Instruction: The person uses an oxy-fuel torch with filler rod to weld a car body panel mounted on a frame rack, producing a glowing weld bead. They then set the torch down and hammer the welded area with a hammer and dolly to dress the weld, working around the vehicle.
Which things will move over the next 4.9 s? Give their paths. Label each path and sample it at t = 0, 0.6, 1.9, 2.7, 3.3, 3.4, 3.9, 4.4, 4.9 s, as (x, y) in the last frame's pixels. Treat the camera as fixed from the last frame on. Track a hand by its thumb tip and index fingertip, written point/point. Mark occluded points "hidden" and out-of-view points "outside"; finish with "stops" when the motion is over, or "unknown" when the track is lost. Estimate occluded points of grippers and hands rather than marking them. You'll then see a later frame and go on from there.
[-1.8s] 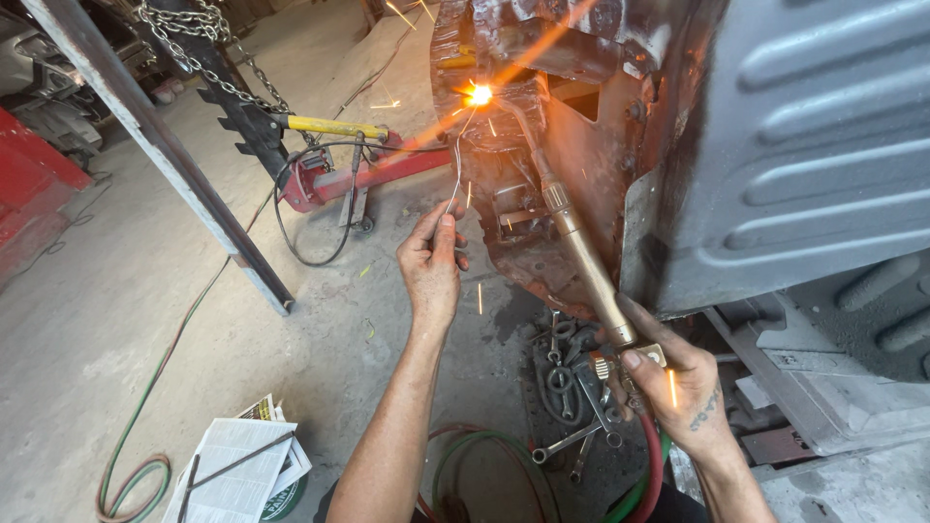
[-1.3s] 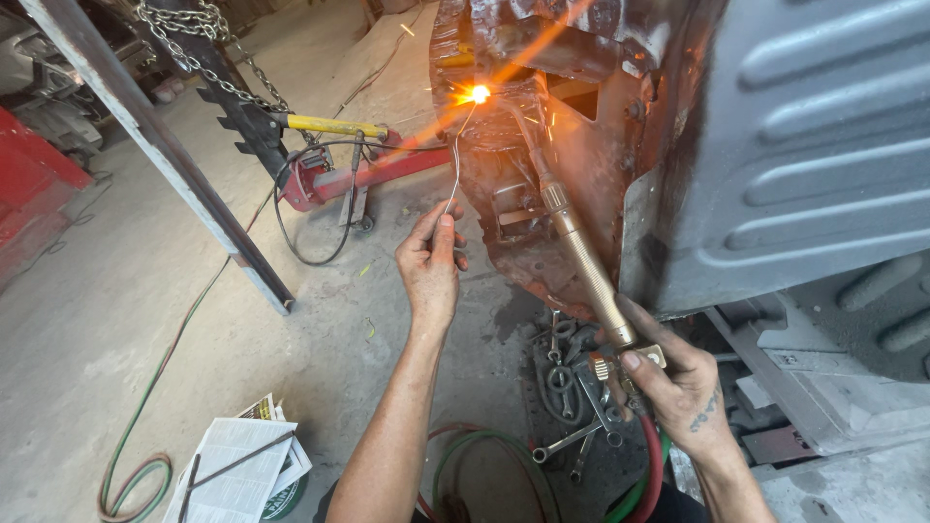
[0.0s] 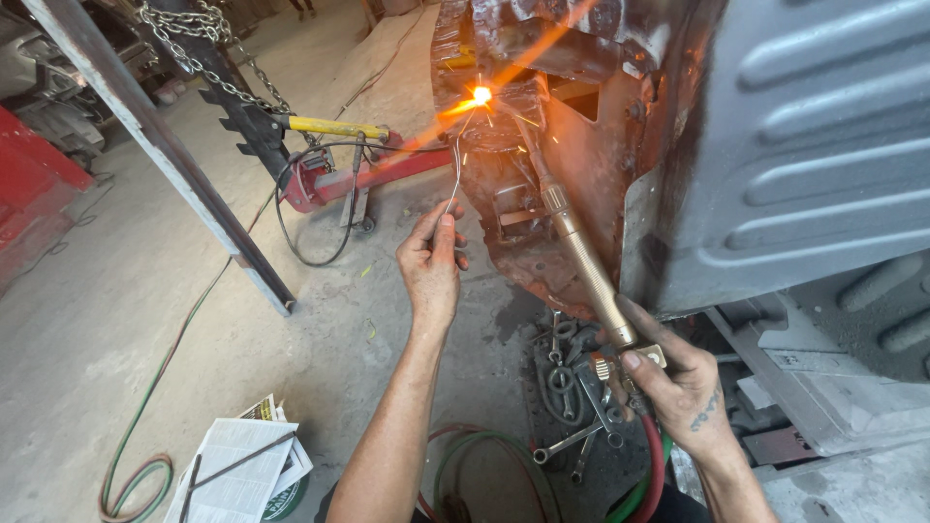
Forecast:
thin bent filler rod: (458, 167) (458, 167) (459, 166) (460, 166) (459, 166) (459, 166) (462, 166) (460, 166) (442, 181)
left hand: (449, 220)/(455, 200) (450, 219)/(455, 201) (450, 217)/(457, 199) (451, 213)/(456, 194) (451, 213)/(456, 194) (451, 212)/(457, 193) (453, 212)/(458, 194) (452, 216)/(458, 197) (435, 234)/(441, 216)

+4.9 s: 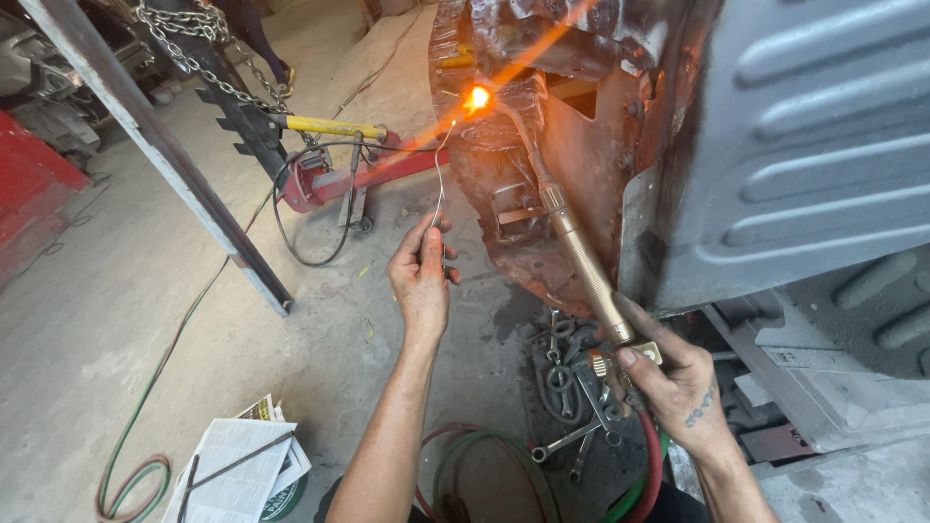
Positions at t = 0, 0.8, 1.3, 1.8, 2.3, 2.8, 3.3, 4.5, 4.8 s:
thin bent filler rod: (440, 179) (393, 323) (389, 345) (385, 351) (384, 352) (381, 351) (376, 351) (370, 336) (389, 340)
left hand: (434, 232)/(439, 214) (391, 347)/(396, 336) (381, 368)/(381, 355) (376, 372)/(377, 359) (370, 369)/(370, 359) (368, 368)/(369, 356) (362, 365)/(365, 351) (350, 356)/(373, 336) (374, 354)/(383, 336)

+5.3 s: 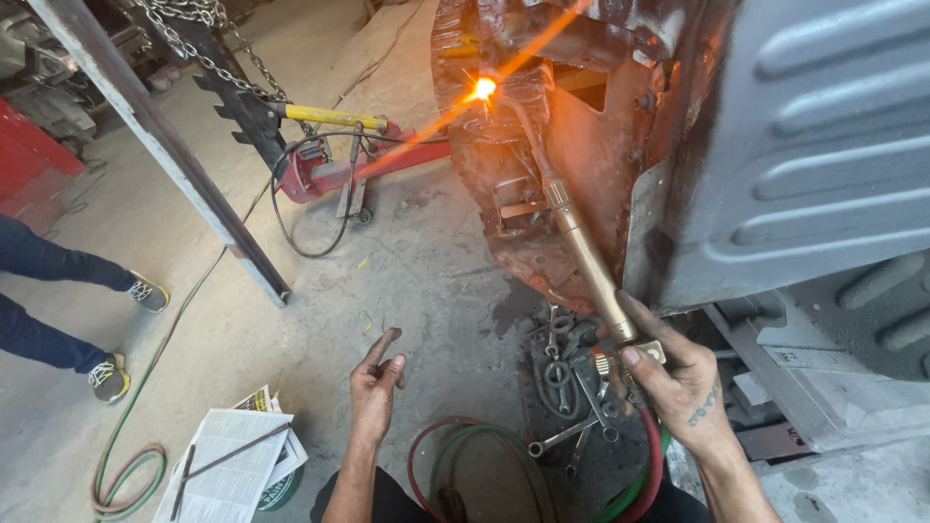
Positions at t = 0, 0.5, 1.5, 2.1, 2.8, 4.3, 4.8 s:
brass oxy-fuel torch with hoses: (583, 251) (515, 320) (436, 326) (265, 145) (272, 8) outside outside
thin bent filler rod: (385, 337) hidden hidden hidden hidden (186, 117) (257, 87)
left hand: (404, 359)/(397, 332) (459, 412)/(464, 406) (439, 360)/(460, 356) (212, 289)/(253, 267) outside/(29, 295) (124, 102)/(166, 91) (213, 53)/(243, 49)
right hand: (626, 353)/(622, 297) (566, 411)/(559, 358) (459, 356)/(473, 343) (223, 184)/(274, 171) (78, 61)/(217, 11) outside outside

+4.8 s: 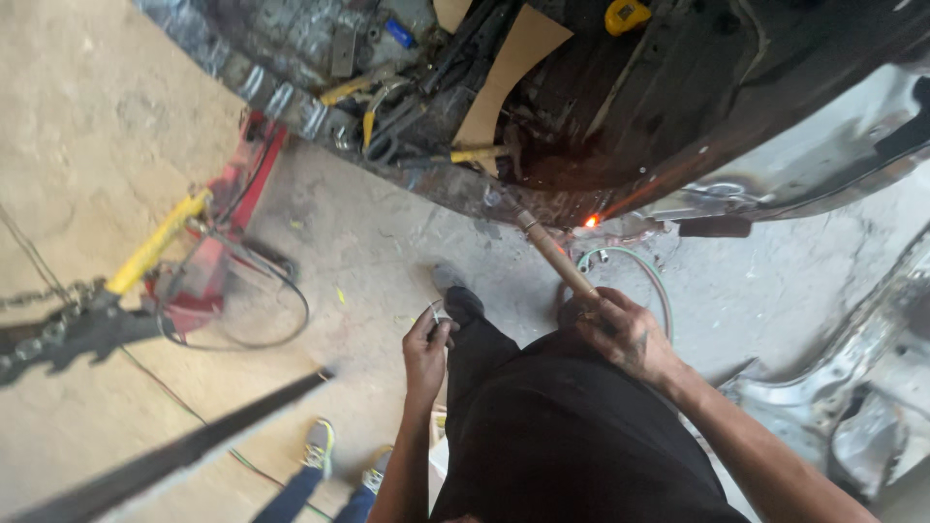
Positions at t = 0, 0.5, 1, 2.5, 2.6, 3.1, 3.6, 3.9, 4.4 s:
brass oxy-fuel torch with hoses: (552, 254) (517, 180) (518, 173) (473, 263) (468, 280) (599, 457) (599, 362) (562, 300) (569, 288)
thin bent filler rod: (430, 302) (343, 212) (383, 209) (422, 83) (440, 108) stops
left hand: (448, 323)/(444, 300) (352, 255)/(357, 235) (389, 251)/(394, 233) (433, 127)/(443, 112) (419, 148)/(430, 140) (403, 219)/(412, 217) (455, 315)/(465, 301) (459, 312)/(473, 289) (454, 309)/(464, 287)
right hand: (584, 328)/(581, 296) (497, 253)/(509, 230) (492, 227)/(506, 213) (431, 335)/(465, 311) (434, 357)/(468, 329) (583, 495)/(601, 481) (593, 391)/(605, 379) (567, 322)/(569, 310) (573, 306)/(579, 294)

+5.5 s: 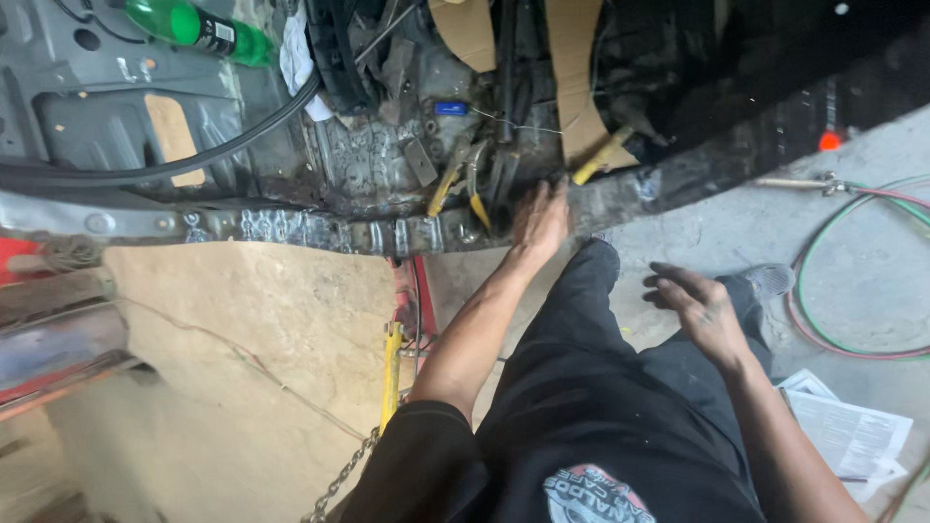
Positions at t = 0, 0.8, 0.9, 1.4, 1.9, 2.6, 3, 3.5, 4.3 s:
yellow-handled body hammer: (596, 163) (633, 248) (655, 279) (777, 345) (788, 232) (779, 214) (793, 207) (829, 218) (820, 205)
steel dolly block: (420, 161) (429, 157) (431, 154) (467, 154) (746, 165) (746, 179) (767, 176) (789, 176) (740, 177)
left hand: (569, 207)/(563, 176) (440, 155)/(414, 142) (446, 152)/(419, 137) (462, 145)/(464, 134) (773, 162)/(760, 136) (773, 157)/(765, 148) (795, 154)/(794, 143) (820, 153)/(810, 141) (773, 171)/(763, 152)
right hand: (667, 285)/(656, 271) (632, 284)/(635, 265) (647, 313)/(656, 297) (753, 358)/(757, 346) (830, 279)/(834, 244) (839, 249)/(845, 216) (861, 256)/(851, 222) (886, 264)/(880, 226) (857, 242)/(847, 216)

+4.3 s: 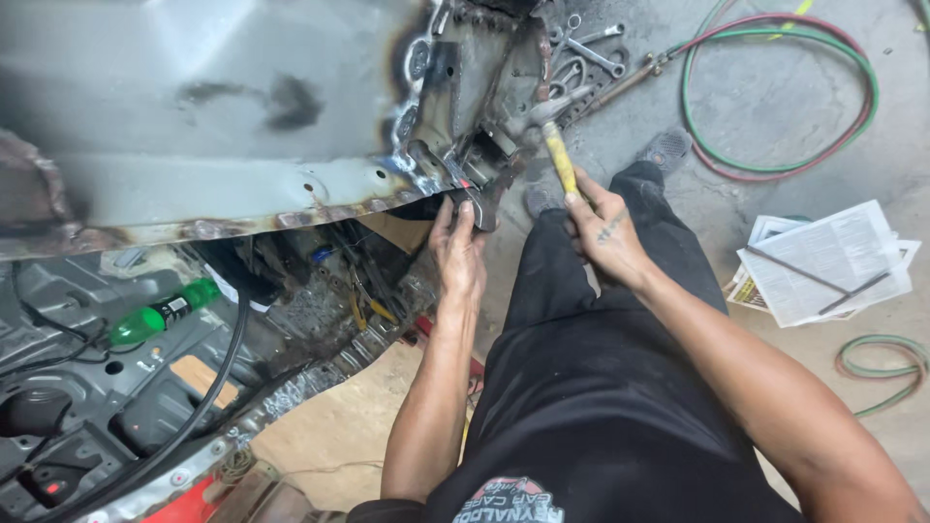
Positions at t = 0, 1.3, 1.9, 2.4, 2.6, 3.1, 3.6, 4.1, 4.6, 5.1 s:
yellow-handled body hammer: (561, 163) (530, 198) (534, 168) (552, 172) (533, 198) (522, 215) (525, 216) (515, 232) (513, 232) (534, 222)
steel dolly block: (469, 206) (478, 205) (472, 205) (471, 207) (468, 211) (465, 214) (468, 214) (467, 220) (467, 224) (488, 220)
left hand: (467, 203)/(466, 183) (478, 203)/(475, 188) (472, 205)/(467, 185) (473, 210)/(462, 187) (475, 213)/(464, 191) (470, 215)/(464, 200) (475, 215)/(464, 198) (473, 223)/(466, 208) (475, 230)/(463, 214) (498, 224)/(484, 206)
right hand: (561, 204)/(560, 177) (550, 217)/(548, 199) (542, 207)/(539, 179) (551, 210)/(545, 187) (544, 224)/(540, 199) (534, 232)/(529, 213) (537, 233)/(532, 211) (530, 244)/(525, 234) (527, 247)/(521, 237) (539, 239)/(532, 228)

